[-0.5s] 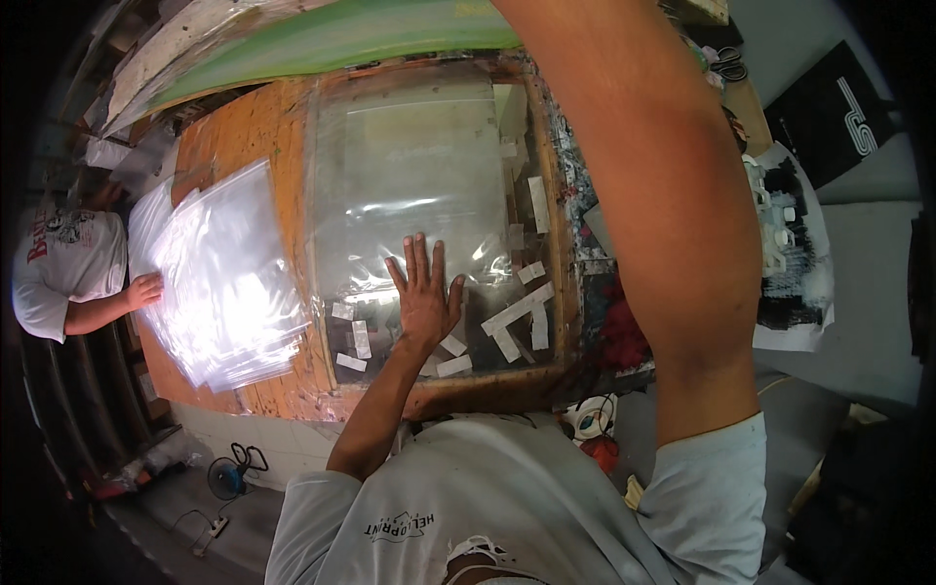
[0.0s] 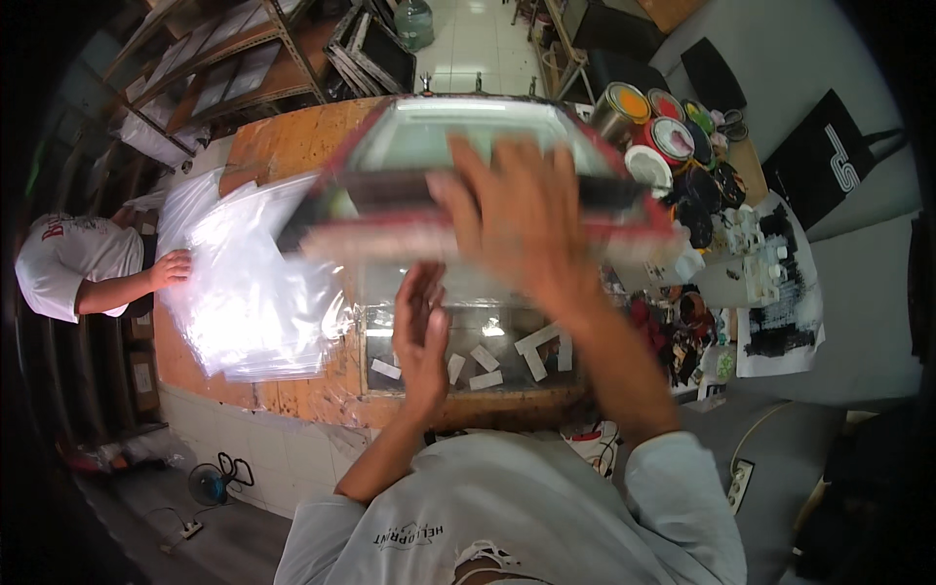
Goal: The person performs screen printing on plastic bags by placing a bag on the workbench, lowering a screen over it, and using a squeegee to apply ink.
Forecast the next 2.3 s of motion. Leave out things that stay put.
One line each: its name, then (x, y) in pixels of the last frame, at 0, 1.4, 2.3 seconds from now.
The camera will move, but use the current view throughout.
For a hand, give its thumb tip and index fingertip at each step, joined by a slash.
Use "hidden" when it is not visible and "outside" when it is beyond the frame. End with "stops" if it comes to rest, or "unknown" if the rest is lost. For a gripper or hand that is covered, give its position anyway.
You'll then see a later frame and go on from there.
red-framed printing screen: (480, 173) (469, 218) (464, 175)
dark squeegee: (483, 193) (476, 141) (473, 227)
left hand: (438, 313)/(424, 276) (440, 342)/(434, 347) (402, 306)/(402, 268)
right hand: (443, 186)/(454, 136) (469, 146)/(454, 113) (435, 244)/(448, 175)

